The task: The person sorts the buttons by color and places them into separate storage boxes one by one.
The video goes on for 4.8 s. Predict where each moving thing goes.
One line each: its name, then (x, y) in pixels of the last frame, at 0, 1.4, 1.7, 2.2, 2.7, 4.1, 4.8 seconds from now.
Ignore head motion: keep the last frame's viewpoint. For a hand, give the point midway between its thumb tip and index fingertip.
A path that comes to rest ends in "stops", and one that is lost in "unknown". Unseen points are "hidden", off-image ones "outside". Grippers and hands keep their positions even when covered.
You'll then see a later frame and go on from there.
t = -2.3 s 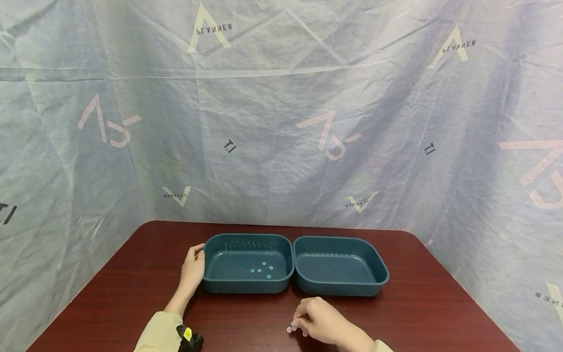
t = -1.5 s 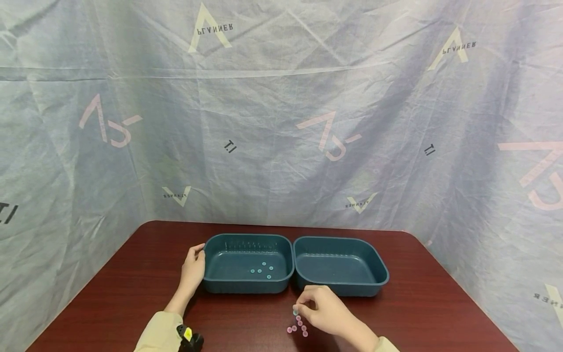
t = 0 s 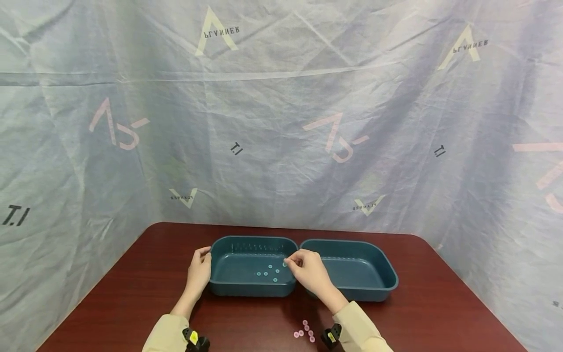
small blue button: (285, 264) (278, 260) (276, 260) (276, 260) (276, 274) stops
right hand: (286, 265) (278, 259) (277, 259) (276, 258) (275, 259) (282, 265) (286, 272)

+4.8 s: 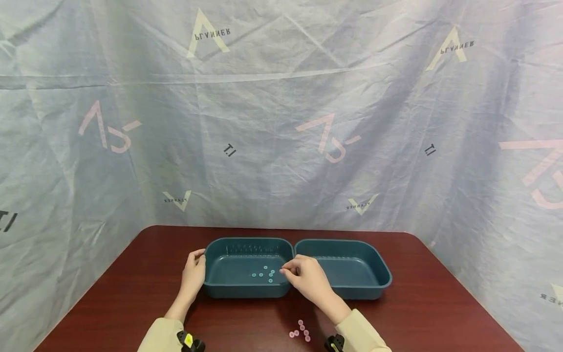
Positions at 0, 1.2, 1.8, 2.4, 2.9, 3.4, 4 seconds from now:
right hand: (281, 273) (291, 295) (295, 300) (297, 308) (301, 315) (303, 320) (300, 323)

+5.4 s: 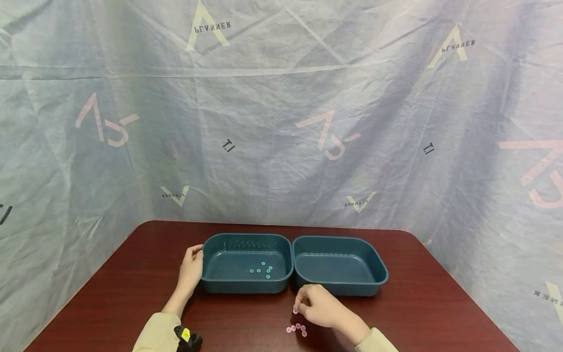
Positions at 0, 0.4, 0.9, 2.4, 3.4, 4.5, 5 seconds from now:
small pink button: (296, 311) (297, 300) (301, 288) (319, 261) (327, 258) (334, 259) (334, 258)
right hand: (299, 309) (300, 300) (303, 288) (321, 261) (330, 258) (336, 259) (336, 258)

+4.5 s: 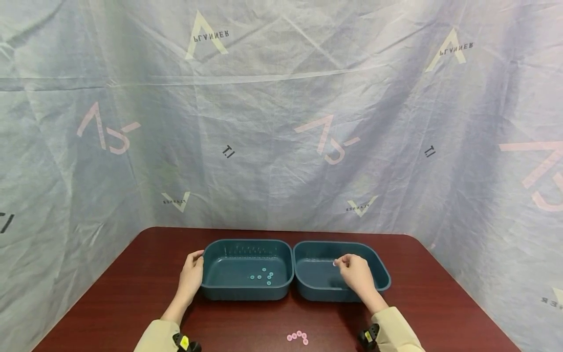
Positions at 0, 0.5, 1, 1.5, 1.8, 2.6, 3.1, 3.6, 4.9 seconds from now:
small pink button: (335, 264) (335, 263) (331, 280) stops
right hand: (337, 264) (337, 263) (336, 265) (332, 267) (324, 268) (309, 280) (303, 290) (298, 300) (286, 334)

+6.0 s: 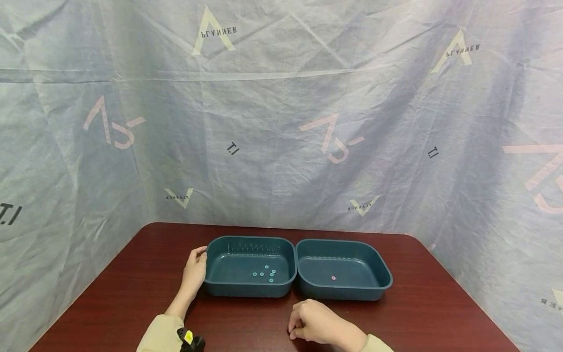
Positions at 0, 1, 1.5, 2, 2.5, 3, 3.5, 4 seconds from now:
small pink button: (292, 336) (290, 333) (289, 330) (291, 322) (298, 296) (303, 284) (310, 277) (316, 271)
right hand: (290, 337) (292, 330) (291, 329) (291, 321) (298, 298) (303, 284) (311, 277) (317, 271)

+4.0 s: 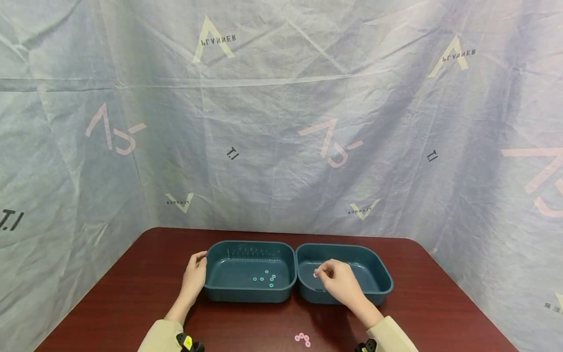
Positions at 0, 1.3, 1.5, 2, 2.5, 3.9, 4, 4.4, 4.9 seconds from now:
small pink button: (316, 275) (329, 269) (331, 268) (337, 267) (342, 267) (341, 281) stops
right hand: (317, 275) (330, 269) (333, 268) (340, 267) (345, 268) (349, 267) (348, 267) (345, 266) (337, 266)

